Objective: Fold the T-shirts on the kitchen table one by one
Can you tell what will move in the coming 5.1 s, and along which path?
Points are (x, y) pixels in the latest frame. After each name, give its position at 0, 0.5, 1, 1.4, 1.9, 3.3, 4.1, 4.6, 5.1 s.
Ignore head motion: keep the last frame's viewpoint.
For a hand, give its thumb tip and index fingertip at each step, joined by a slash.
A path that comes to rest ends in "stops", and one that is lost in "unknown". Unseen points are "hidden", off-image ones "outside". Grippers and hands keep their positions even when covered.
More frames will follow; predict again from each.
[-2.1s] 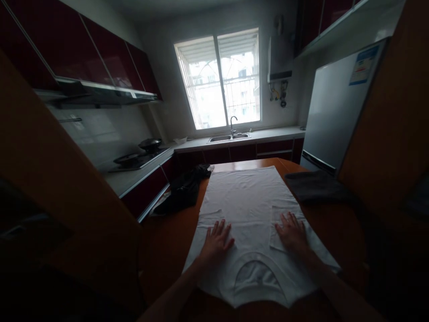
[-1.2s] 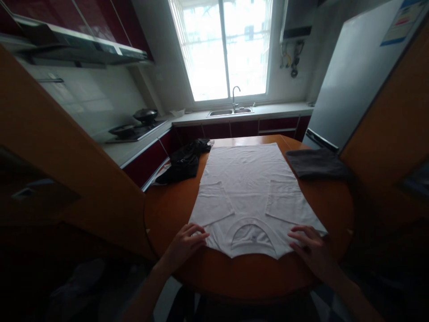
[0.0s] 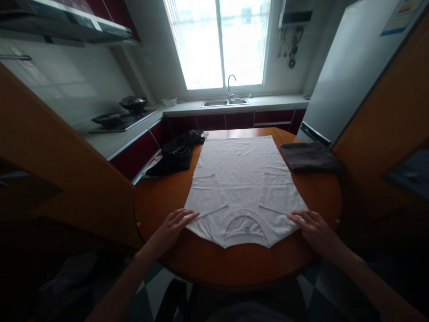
white T-shirt: (240, 183) (242, 184) (242, 183) (242, 186) (242, 210) (238, 177) stops
left hand: (180, 225)/(198, 215) (182, 226)/(188, 224) (181, 225)/(191, 222) (180, 229)/(188, 228) unknown
right hand: (307, 227)/(287, 219) (311, 223)/(298, 222) (310, 224)/(298, 220) (313, 226)/(301, 223) (324, 240)/(319, 242) (280, 170)/(282, 171) (251, 175)/(249, 172) (262, 169)/(262, 170) (262, 168)/(262, 168)

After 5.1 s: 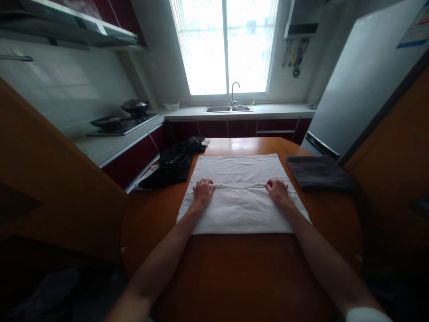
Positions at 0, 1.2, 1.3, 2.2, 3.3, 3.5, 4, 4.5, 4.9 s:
left hand: (213, 186)/(213, 184) (237, 204)/(236, 192) (237, 204)/(236, 192) (214, 200)/(212, 191) (234, 216)/(232, 201) stops
right hand: (267, 184)/(268, 184) (266, 197)/(270, 188) (266, 197)/(270, 188) (273, 196)/(275, 188) (246, 212)/(245, 198) (246, 212)/(246, 198) (257, 200)/(263, 190) (268, 196)/(275, 188) (273, 196)/(279, 189)

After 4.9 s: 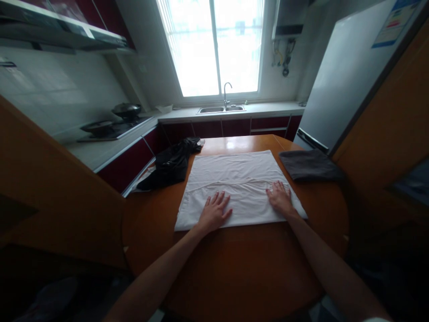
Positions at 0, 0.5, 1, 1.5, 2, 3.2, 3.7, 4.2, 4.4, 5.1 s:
white T-shirt: (237, 188) (237, 188) (237, 188) (237, 188) (237, 188) (239, 192) (239, 217) (242, 257) (240, 255) (237, 210)
left hand: (231, 210)/(230, 196) (212, 198)/(210, 189) (212, 197)/(209, 189) (204, 206)/(202, 196) (184, 231)/(189, 221) (175, 227)/(185, 226) (161, 253)/(172, 251) unknown
right hand: (269, 189)/(274, 182) (269, 189)/(273, 183) (270, 188)/(273, 181) (283, 195)/(288, 188) (296, 213)/(291, 206) (304, 216)/(298, 215) (319, 238)/(314, 237) (372, 270)/(361, 267) (346, 220)/(339, 221) (283, 180)/(283, 180)

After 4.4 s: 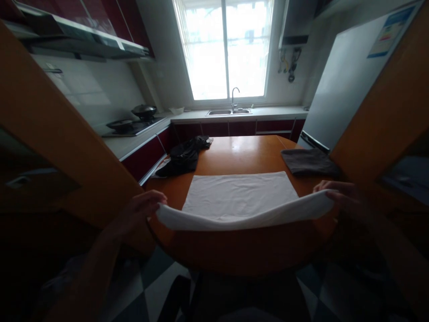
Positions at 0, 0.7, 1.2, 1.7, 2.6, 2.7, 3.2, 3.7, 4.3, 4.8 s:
white T-shirt: (241, 202) (240, 192) (241, 192) (241, 191) stops
left hand: (161, 206)/(164, 201) (196, 178)/(194, 177) (199, 176)/(198, 176) (197, 176)/(197, 176) (242, 187)/(240, 179) (241, 187)/(239, 178) (209, 177)/(206, 172) (243, 191)/(244, 181) (243, 192)/(244, 182) (240, 190)/(244, 183)
right hand: (324, 192)/(321, 196) (281, 171)/(281, 172) (279, 171)/(279, 172) (280, 172)/(279, 174) (244, 184)/(245, 176) (244, 185)/(245, 176) (272, 178)/(276, 172) (247, 185)/(249, 176) (247, 187)/(249, 178) (245, 193)/(247, 183)

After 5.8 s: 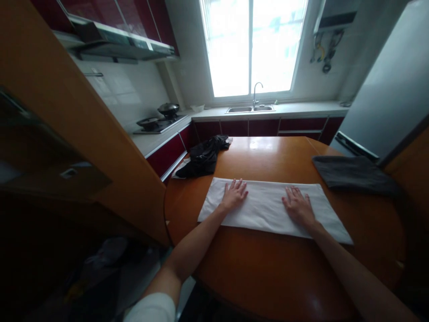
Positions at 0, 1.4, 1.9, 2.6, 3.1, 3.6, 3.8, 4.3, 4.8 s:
white T-shirt: (267, 207) (267, 207) (265, 204) (264, 204) (254, 203) (245, 202) (245, 203) (234, 201) (231, 202)
left hand: (248, 192)/(247, 184) (232, 182)/(229, 176) (232, 183)/(229, 177) (240, 180)/(242, 175) (258, 191)/(260, 181) (256, 198)/(257, 186) (256, 198)/(257, 185) (216, 195)/(219, 181) (210, 199)/(216, 185)
right hand: (284, 197)/(287, 188) (306, 189)/(313, 184) (322, 193)/(324, 190) (322, 203)/(323, 203) unknown

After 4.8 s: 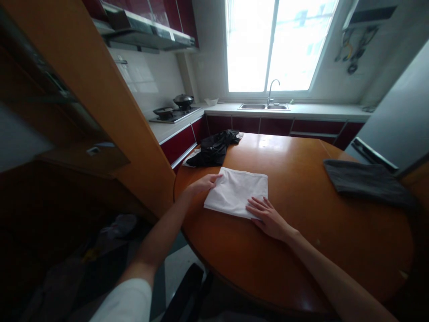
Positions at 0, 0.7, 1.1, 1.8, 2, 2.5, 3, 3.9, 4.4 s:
white T-shirt: (237, 192) (238, 192) (240, 193) (240, 193) (240, 193) (240, 193) (239, 192) (305, 200) (370, 176)
left hand: (217, 188)/(224, 176) (221, 183)/(227, 173) (234, 182)/(234, 173) (234, 182)/(235, 173) (234, 182)/(235, 174) (221, 172)/(218, 171) (227, 180)/(221, 176) (289, 176)/(281, 170) (340, 156)/(329, 151)
right hand: (254, 218)/(244, 209) (254, 218)/(242, 209) (255, 185)/(255, 176) (247, 182)/(251, 172) (239, 197)/(245, 185) (274, 192)/(271, 187) (260, 192)/(266, 196) (338, 200)/(334, 190) (424, 174)/(421, 166)

